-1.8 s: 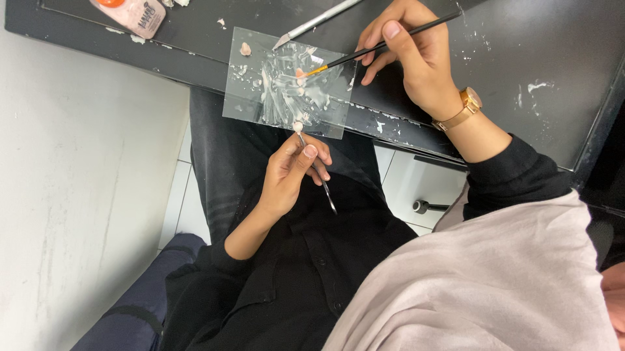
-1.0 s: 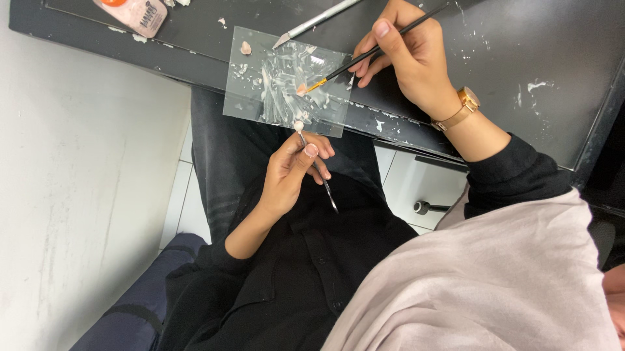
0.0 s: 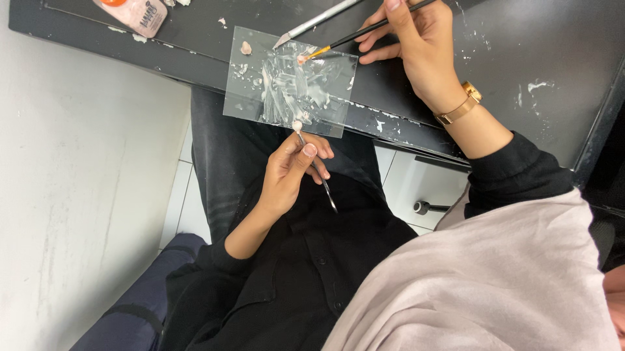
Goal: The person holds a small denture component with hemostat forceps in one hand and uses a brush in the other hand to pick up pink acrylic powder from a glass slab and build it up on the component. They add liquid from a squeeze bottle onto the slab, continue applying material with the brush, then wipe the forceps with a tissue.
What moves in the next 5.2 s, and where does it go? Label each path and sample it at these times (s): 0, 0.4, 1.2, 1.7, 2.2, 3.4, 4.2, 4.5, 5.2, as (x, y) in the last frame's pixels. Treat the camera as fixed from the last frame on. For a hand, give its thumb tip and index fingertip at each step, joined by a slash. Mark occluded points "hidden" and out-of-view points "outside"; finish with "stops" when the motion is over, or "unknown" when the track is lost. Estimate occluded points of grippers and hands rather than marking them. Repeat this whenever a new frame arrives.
thin black brush with gold ferrule: (373, 27) (372, 33) (378, 22) (373, 35) (370, 49) (359, 63) stops
right hand: (393, 1)/(376, 23) (389, 6)/(375, 28) outside/(385, 16) (397, 3)/(378, 29) (385, 15)/(376, 40) (367, 41)/(379, 37) (370, 39)/(382, 34) (375, 31)/(385, 31) (374, 31)/(384, 34)

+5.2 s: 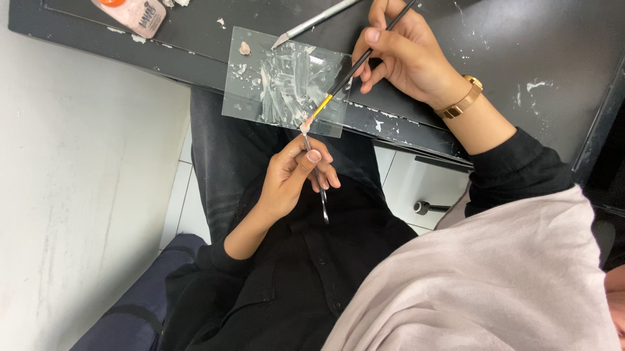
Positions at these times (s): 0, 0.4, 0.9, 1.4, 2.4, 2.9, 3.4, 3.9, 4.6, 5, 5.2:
thin black brush with gold ferrule: (360, 61) (361, 58) (359, 65) (355, 70) (357, 67) (359, 66) (360, 63) (360, 61) (359, 60) (365, 42) (365, 37)
steel hemostat forceps with small pink denture piece: (316, 174) (316, 173) (315, 179) (315, 181) (317, 179) (315, 176) (314, 177) (309, 172) (310, 173) (298, 177) (293, 178)
left hand: (312, 151)/(326, 159) (312, 151)/(325, 158) (308, 159)/(325, 169) (307, 163)/(326, 175) (314, 161)/(327, 169) (311, 158)/(325, 164) (307, 157)/(323, 165) (306, 151)/(315, 162) (309, 151)/(317, 160) (293, 149)/(308, 165) (274, 148)/(293, 168)
right hand: (373, 31)/(383, 34) (374, 29)/(382, 31) (371, 41)/(382, 40) (367, 49)/(375, 42) (372, 41)/(378, 38) (372, 43)/(381, 39) (374, 39)/(383, 39) (374, 37)/(385, 38) (370, 37)/(383, 38) (387, 17)/(400, 31) (389, 20)/(401, 30)

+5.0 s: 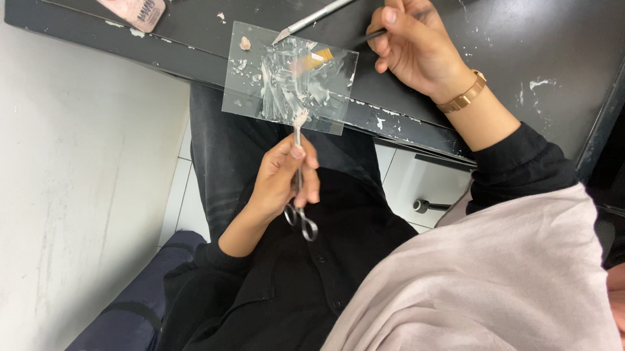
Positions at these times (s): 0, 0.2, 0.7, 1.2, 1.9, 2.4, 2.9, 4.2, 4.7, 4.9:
thin black brush with gold ferrule: (367, 38) (367, 34) (379, 70) (374, 115) (382, 106) (378, 112) (373, 118) (439, 57) (422, 51) (416, 48)
steel hemostat forceps with small pink denture piece: (299, 175) (294, 175) (295, 166) (297, 161) (298, 158) (301, 160) (301, 161) (299, 167) (305, 167) (306, 166)
left hand: (293, 146)/(309, 163) (275, 146)/(293, 166) (281, 142)/(290, 165) (281, 136)/(295, 157) (288, 136)/(302, 153) (291, 137)/(305, 155) (291, 137)/(304, 153) (290, 142)/(306, 162) (297, 144)/(310, 158) (300, 145)/(316, 156)
right hand: (389, 13)/(403, 28) (392, 16)/(404, 26) (372, 70)/(385, 56) (340, 118)/(363, 109) (349, 106)/(372, 99) (341, 115)/(363, 107) (340, 121)/(362, 115) (432, 29)/(414, 26) unknown

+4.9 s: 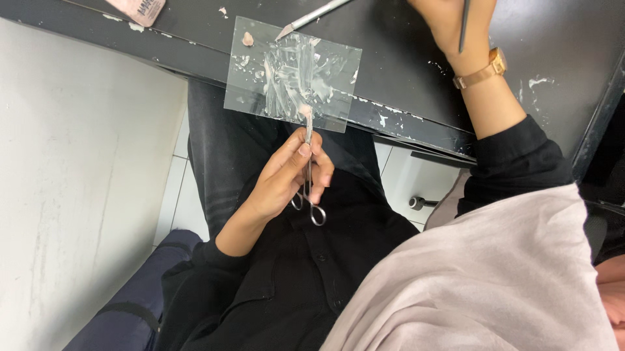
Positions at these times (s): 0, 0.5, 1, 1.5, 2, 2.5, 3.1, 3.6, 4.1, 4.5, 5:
thin black brush with gold ferrule: (419, 46) (404, 40) (393, 39) (396, 38) (398, 41) (398, 41) (406, 43) (459, 34) (504, 26) (398, 60) (391, 42)

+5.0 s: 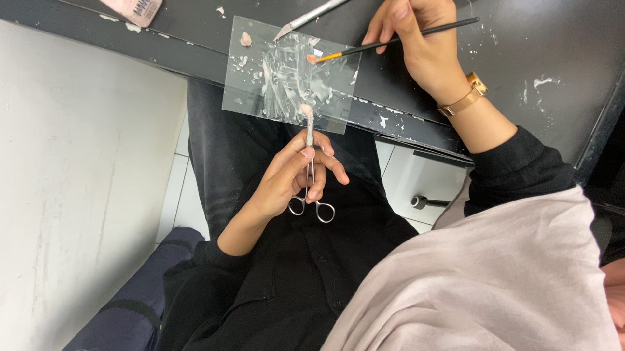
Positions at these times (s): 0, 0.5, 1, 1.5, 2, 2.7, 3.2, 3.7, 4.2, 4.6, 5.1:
thin black brush with gold ferrule: (393, 41) (387, 62) (407, 43) (392, 60) (381, 63) (367, 78) (356, 63) (363, 53) (382, 49) (382, 51) (385, 46)
right hand: (398, 6)/(389, 40) (385, 34)/(387, 54) outside/(406, 45) (391, 20)/(389, 55) (379, 44)/(379, 61) (360, 70)/(364, 71) (355, 69)/(364, 59) (367, 45)/(366, 50) (400, 26)/(388, 45) stops

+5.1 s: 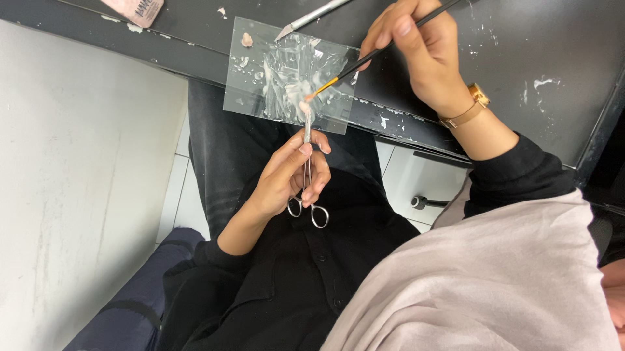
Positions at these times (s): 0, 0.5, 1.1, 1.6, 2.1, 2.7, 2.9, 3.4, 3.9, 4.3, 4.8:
thin black brush with gold ferrule: (386, 47) (387, 53) (383, 53) (382, 48) (378, 46) (381, 38) (379, 37) (382, 78) (386, 74) (388, 68) (366, 70)
steel hemostat forceps with small pink denture piece: (307, 164) (306, 165) (304, 168) (297, 171) (293, 172) (301, 164) (304, 165) (305, 159) (303, 158) (296, 159) (294, 159)
left hand: (304, 142)/(325, 151) (303, 144)/(325, 152) (300, 143)/(320, 158) (299, 141)/(294, 164) (296, 142)/(290, 164) (289, 142)/(297, 168) (296, 142)/(302, 160) (296, 138)/(312, 148) (295, 137)/(310, 149) (287, 140)/(301, 153) (284, 136)/(295, 152)
right hand: (400, 28)/(389, 47) (399, 33)/(390, 52) (403, 22)/(393, 46) (403, 18)/(393, 45) (398, 22)/(382, 44) (421, 16)/(375, 56) (410, 13)/(387, 35) (366, 84)/(394, 73) (372, 76)/(400, 69) (396, 75)/(408, 63) (401, 74)/(411, 67)

